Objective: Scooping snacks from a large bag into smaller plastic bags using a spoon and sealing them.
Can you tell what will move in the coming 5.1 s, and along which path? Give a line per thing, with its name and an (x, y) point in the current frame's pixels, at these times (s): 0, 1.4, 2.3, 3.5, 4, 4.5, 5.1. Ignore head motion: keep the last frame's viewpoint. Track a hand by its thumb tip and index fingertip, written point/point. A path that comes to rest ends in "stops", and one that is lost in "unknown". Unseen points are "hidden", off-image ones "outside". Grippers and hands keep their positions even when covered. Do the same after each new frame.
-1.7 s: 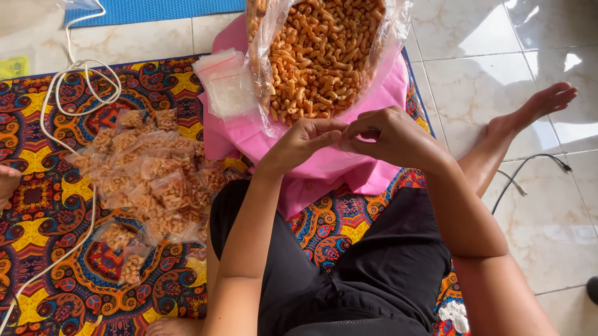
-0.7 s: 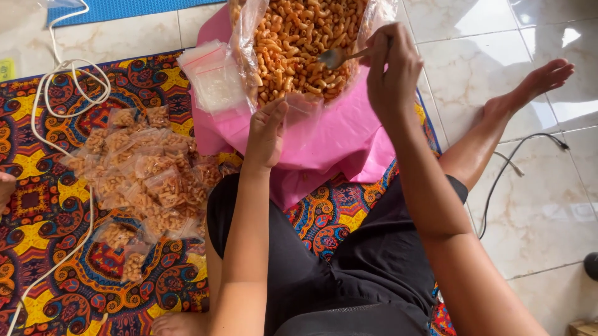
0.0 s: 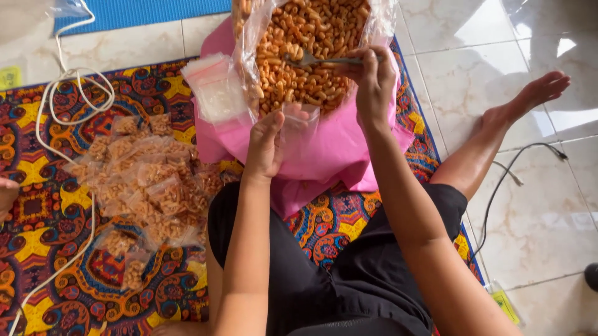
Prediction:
metal spoon: (325, 62) (325, 76) (326, 71) (343, 74) (318, 100) (336, 79) (323, 66)
right hand: (367, 52)/(358, 54) (350, 38)/(343, 37) (360, 55)/(354, 57) (402, 33)/(386, 31) (340, 75)/(325, 74) (388, 36)/(373, 34) (350, 58)/(340, 60)

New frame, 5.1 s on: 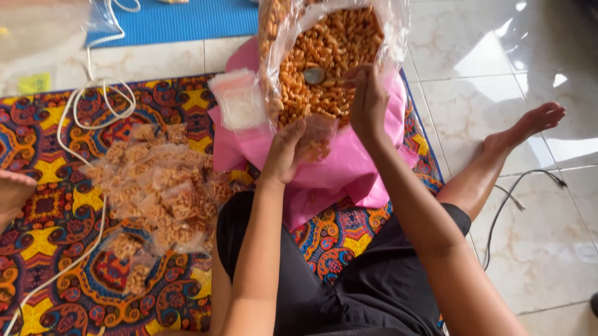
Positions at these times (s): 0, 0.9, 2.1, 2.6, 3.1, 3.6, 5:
metal spoon: (335, 79) (357, 76) (337, 95) (360, 73) (338, 92) (354, 87) (351, 98)
right hand: (360, 73)/(351, 74) (414, 54)/(397, 58) (362, 56)/(346, 63) (408, 34)/(391, 35) (366, 83)/(356, 86) (394, 80)/(381, 81) (393, 64)/(374, 69)

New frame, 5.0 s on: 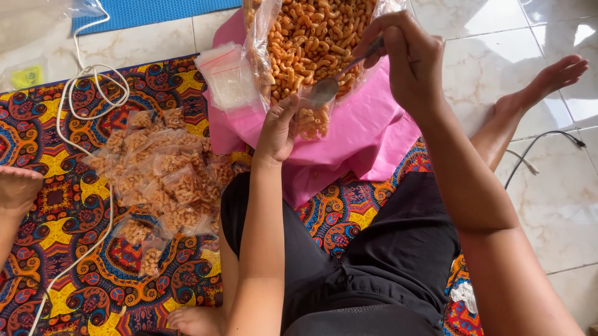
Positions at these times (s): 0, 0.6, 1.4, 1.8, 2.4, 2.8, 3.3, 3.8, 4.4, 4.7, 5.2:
metal spoon: (346, 69) (343, 68) (332, 53) (356, 49) (363, 55) (343, 67) (348, 71) (352, 68) (331, 52) stops
left hand: (294, 101)/(305, 103) (295, 100)/(305, 106) (298, 99)/(313, 89) (296, 98)/(313, 92) (295, 96)/(313, 89) (296, 99)/(310, 97) (297, 99)/(309, 101) (296, 99)/(309, 103) (299, 100)/(310, 102) (298, 99)/(315, 93) (296, 99)/(310, 101)
right hand: (390, 28)/(370, 35) (379, 28)/(366, 30) (364, 39)/(353, 46) (401, 37)/(387, 41) (428, 26)/(408, 33) (393, 45)/(377, 43) (408, 34)/(388, 37) (416, 32)/(394, 31) (355, 43)/(347, 46) (377, 38)/(366, 42) (369, 34)/(358, 41)

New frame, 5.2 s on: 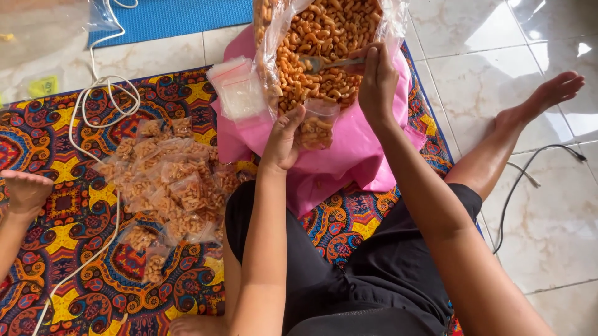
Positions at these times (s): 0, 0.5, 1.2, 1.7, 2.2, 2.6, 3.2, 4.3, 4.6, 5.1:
metal spoon: (336, 63) (343, 58) (349, 84) (339, 92) (342, 90) (357, 75) (345, 89) (350, 94) (353, 70) (333, 70)
left hand: (301, 110)/(314, 111) (300, 111)/(314, 108) (299, 111)/(313, 110) (302, 113)/(315, 112) (301, 113)/(316, 113) (302, 110)/(318, 106) (303, 113)/(315, 112) (300, 112)/(305, 123) (298, 110)/(311, 115) (301, 111)/(313, 115)
right hand: (371, 49)/(361, 55) (390, 46)/(379, 51) (393, 59)/(376, 61) (375, 66)/(360, 70) (382, 64)/(367, 68) (412, 49)/(394, 49) (390, 60)/(374, 63) (399, 55)/(382, 60) (391, 38)/(378, 47) (366, 53)/(355, 58)

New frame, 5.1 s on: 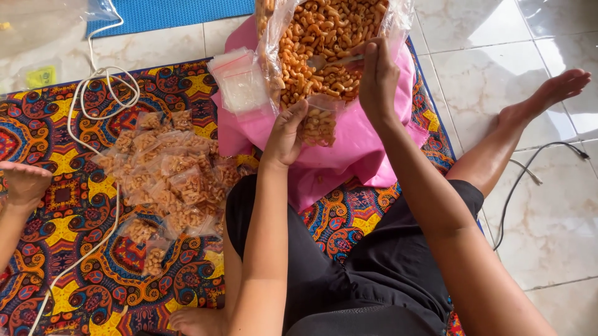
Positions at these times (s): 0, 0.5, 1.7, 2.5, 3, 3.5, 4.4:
metal spoon: (336, 63) (364, 55) (345, 83) (336, 89) (363, 85) (360, 90) (358, 97)
left hand: (304, 105)/(316, 108) (302, 105)/(314, 105) (325, 124)/(327, 109) (323, 124)/(324, 114) (323, 124)/(328, 113) (318, 119)/(323, 113) (316, 117)/(322, 101)
right hand: (370, 45)/(359, 51) (425, 29)/(407, 32) (381, 63)/(366, 70) (368, 72)/(355, 77) (431, 50)/(412, 55) (424, 63)/(409, 70) (412, 83)/(398, 86)

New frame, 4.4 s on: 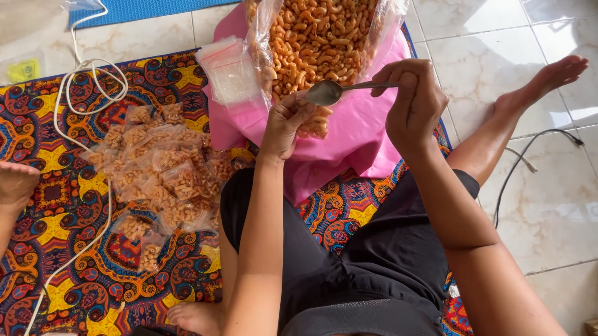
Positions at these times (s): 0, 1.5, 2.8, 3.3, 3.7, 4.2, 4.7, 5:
metal spoon: (353, 87) (380, 121) (381, 185) (393, 188) (391, 185) (388, 182) hidden hidden
small clear zip bag: (314, 118) (329, 139) hidden hidden hidden hidden hidden hidden
small clear zip bag: hidden hidden (226, 74) (228, 71) (304, 134) (330, 156) (352, 152) (359, 157)
left hand: (310, 108)/(317, 92) (338, 125)/(338, 118) (218, 84)/(197, 77) (221, 70)/(200, 62) (303, 118)/(306, 113) (332, 151)/(328, 135) (352, 176)/(347, 172) (337, 173)/(338, 172)
right hand: (407, 71)/(394, 74) (346, 124)/(348, 123) (405, 153)/(389, 152) (425, 162)/(397, 174) (354, 130)/(359, 105) (355, 144)/(353, 142) (340, 174)/(343, 175) (336, 176)/(342, 167)

